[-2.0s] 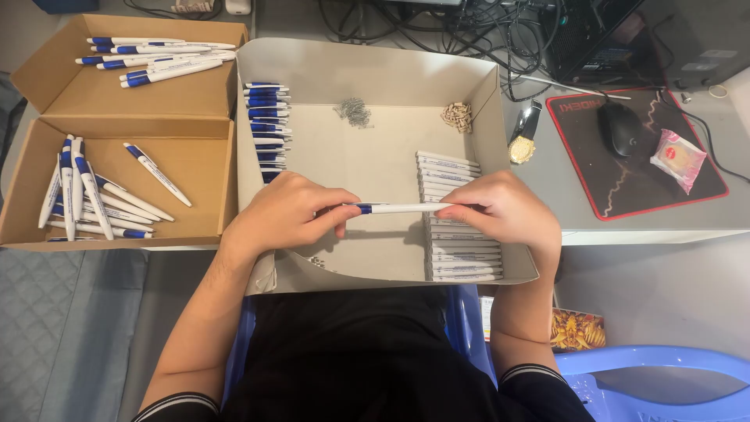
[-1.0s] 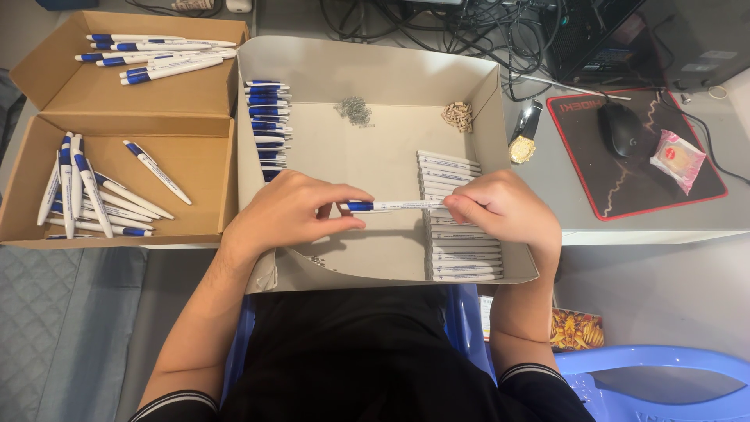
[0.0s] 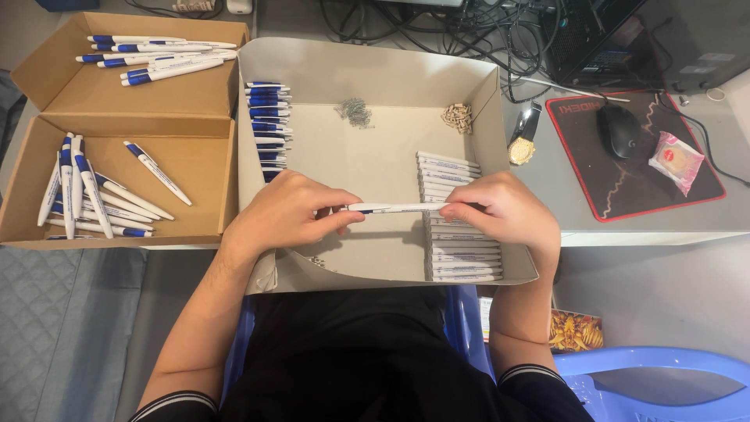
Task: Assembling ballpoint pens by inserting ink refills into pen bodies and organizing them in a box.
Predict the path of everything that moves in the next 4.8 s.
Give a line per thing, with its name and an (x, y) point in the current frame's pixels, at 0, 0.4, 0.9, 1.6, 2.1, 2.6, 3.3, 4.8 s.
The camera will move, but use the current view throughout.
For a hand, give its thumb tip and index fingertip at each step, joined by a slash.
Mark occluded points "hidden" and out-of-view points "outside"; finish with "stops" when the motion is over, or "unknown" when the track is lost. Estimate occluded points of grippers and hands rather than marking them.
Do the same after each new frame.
left hand: (357, 216)/(360, 219) (355, 211)/(351, 223) (352, 202)/(357, 212) (355, 210)/(369, 198) (356, 217)/(357, 202) (360, 216)/(355, 208) (354, 207)/(357, 214) (357, 213)/(362, 202)
right hand: (442, 202)/(450, 219) (442, 204)/(444, 216) (456, 194)/(448, 205) (453, 194)/(455, 210) (455, 194)/(459, 216) (456, 195)/(458, 216) (454, 200)/(448, 209) (457, 193)/(460, 215)

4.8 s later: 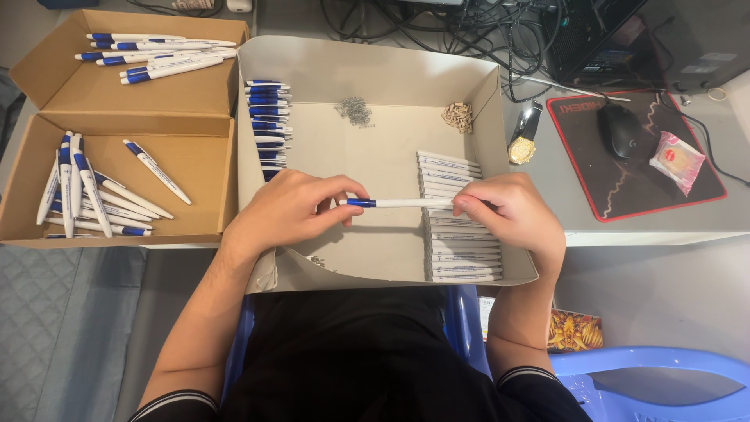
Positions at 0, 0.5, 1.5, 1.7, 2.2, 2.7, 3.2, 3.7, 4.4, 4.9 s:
blue pen top with white clip: (359, 203) (359, 203) (360, 200) (360, 193) (349, 171) (337, 154) (296, 115) (274, 125) hidden hidden
left hand: (357, 212)/(362, 201) (355, 208)/(363, 204) (355, 204)/(370, 201) (353, 196)/(368, 191) (341, 177)/(355, 169) (323, 159)/(347, 142) (288, 123)/(293, 108) (266, 129)/(272, 116) (251, 178)/(256, 181) (254, 187)/(259, 193)
right hand: (457, 192)/(461, 215) (456, 194)/(452, 206) (449, 209)/(441, 211) (450, 206)/(442, 212) (451, 201)/(442, 208) (453, 200)/(444, 207) (452, 199)/(452, 210) (452, 201)/(452, 210) (455, 201)/(447, 208) (455, 202)/(446, 207)

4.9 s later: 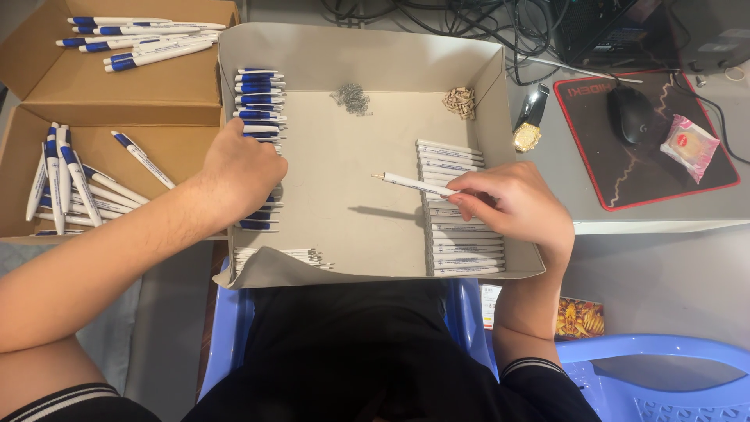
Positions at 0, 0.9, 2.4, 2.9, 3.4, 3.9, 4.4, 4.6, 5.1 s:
white pen barrel: (424, 186) (426, 187) (424, 184) (425, 186) (425, 186) (426, 191) (426, 197) (440, 201) (461, 209)
small beige click plunger: (377, 176) (378, 177) (450, 96) hidden hidden hidden hidden hidden hidden
left hand: (249, 178)/(254, 185) (380, 186)/(377, 175) (443, 95)/(449, 107) (458, 96)/(472, 83) (450, 120)/(436, 117) (385, 201)/(375, 191) (376, 198)/(358, 196) (388, 202)/(371, 203) (403, 209)/(392, 208)
right hand: (457, 194)/(447, 199) (456, 191)/(450, 198) (457, 191)/(459, 202) (456, 192)/(457, 202) (457, 193)/(458, 203) (456, 193)/(452, 203) (455, 195)/(453, 204) (452, 201)/(453, 204) (445, 218)/(448, 204)

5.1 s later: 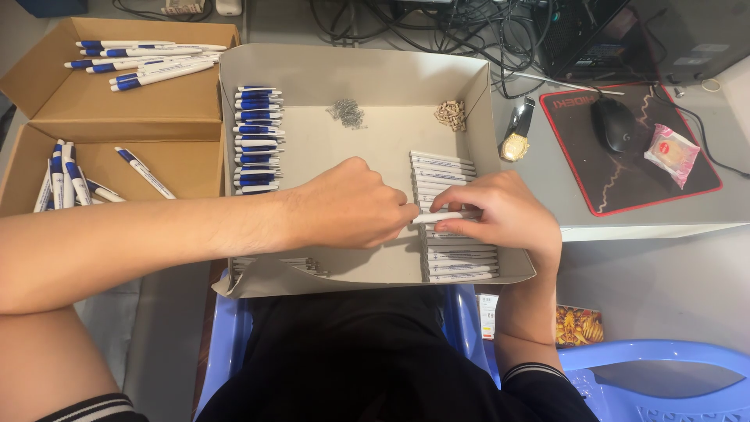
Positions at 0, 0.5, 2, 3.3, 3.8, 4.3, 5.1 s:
white pen barrel: (451, 216) (451, 209) (454, 200) (446, 198) (448, 207) hidden hidden
thin white ink refill: hidden (400, 208) (359, 198) (351, 194) (345, 196) (357, 198) (354, 200)
small metal spring: hidden hidden (395, 197) (386, 197) (379, 201) (393, 204) (389, 206)
left hand: (395, 216)/(385, 215) (359, 192)/(350, 208) (305, 192)/(296, 201) (303, 186)/(284, 191) (301, 189)/(285, 191) (309, 192)/(292, 195) (307, 193)/(288, 197)
right hand: (436, 224)/(439, 210) (442, 209)/(433, 210) (447, 201)/(436, 203) (444, 197)/(441, 196) (445, 208)/(444, 204) (422, 199)/(424, 190) (426, 219)/(424, 218)

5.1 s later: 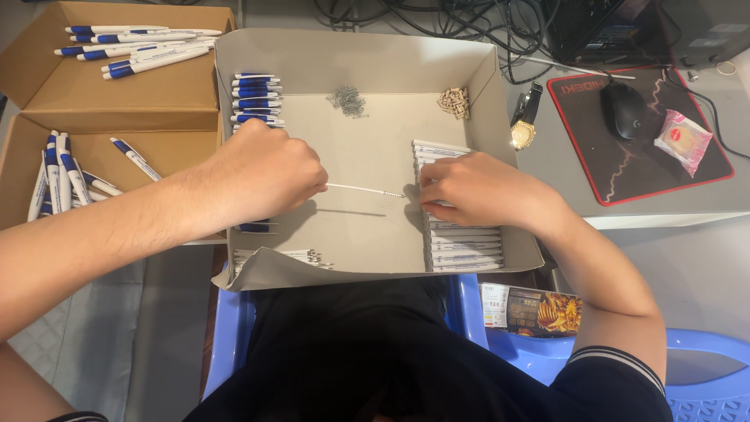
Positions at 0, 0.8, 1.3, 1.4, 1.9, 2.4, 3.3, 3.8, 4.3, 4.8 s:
thin white ink refill: (356, 189) (357, 190) (326, 209) (312, 219) (287, 250) hidden hidden hidden hidden hidden
small metal spring: (393, 195) (396, 192) (407, 170) (408, 156) (390, 104) hidden hidden hidden hidden hidden
white and blue ballpoint pen: (142, 164) (142, 164) (142, 164) (142, 164) (142, 164) (142, 164) (142, 164) (149, 168) (153, 143) (140, 72)
left hand: (308, 182)/(289, 186) (310, 189)/(300, 190) (289, 205)/(277, 203) (278, 210)/(269, 207) (237, 204)/(244, 222) (238, 214)/(246, 229) (115, 142)/(116, 137) (124, 156)/(142, 156) (127, 141)/(132, 131) (120, 73)/(113, 67)
right hand: (430, 207)/(428, 206) (414, 193)/(417, 200) (423, 174)/(431, 185) (423, 159)/(432, 172) (404, 96)/(431, 109) (381, 71)/(388, 87) (587, 169)/(621, 219) (539, 175)/(558, 196) (565, 228)/(581, 243) (561, 285)/(574, 293)

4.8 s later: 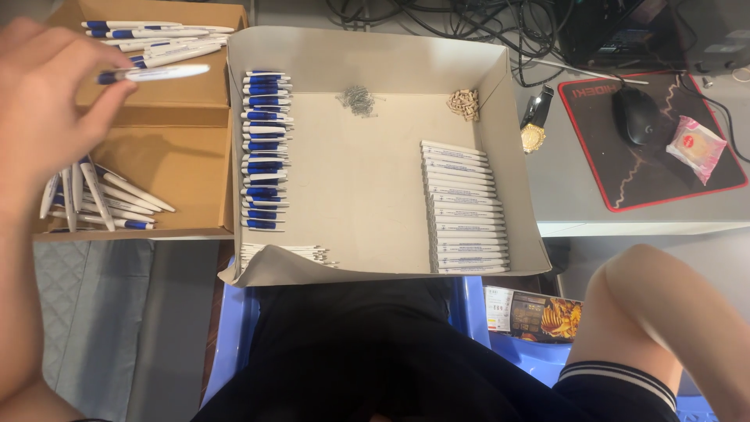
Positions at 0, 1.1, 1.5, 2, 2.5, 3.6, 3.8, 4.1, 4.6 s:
white and blue ballpoint pen: (154, 74) (278, 131) (332, 156) (386, 170) (386, 183) (385, 201) (386, 204) (387, 201) (388, 198)
left hand: (132, 73)/(125, 67) (254, 131)/(250, 122) (305, 158)/(306, 147) (348, 174)/(348, 166) (360, 188)/(355, 184) (339, 210)/(346, 201) (343, 213)/(350, 203) (350, 209)/(356, 201) (351, 203)/(358, 198)
right hand: (565, 291)/(579, 300) outside (599, 314)/(611, 322) (463, 171)/(459, 183) (439, 199)/(441, 198) (440, 191)/(464, 211) (440, 191)/(482, 212) (444, 186)/(490, 208) (441, 183)/(465, 210)

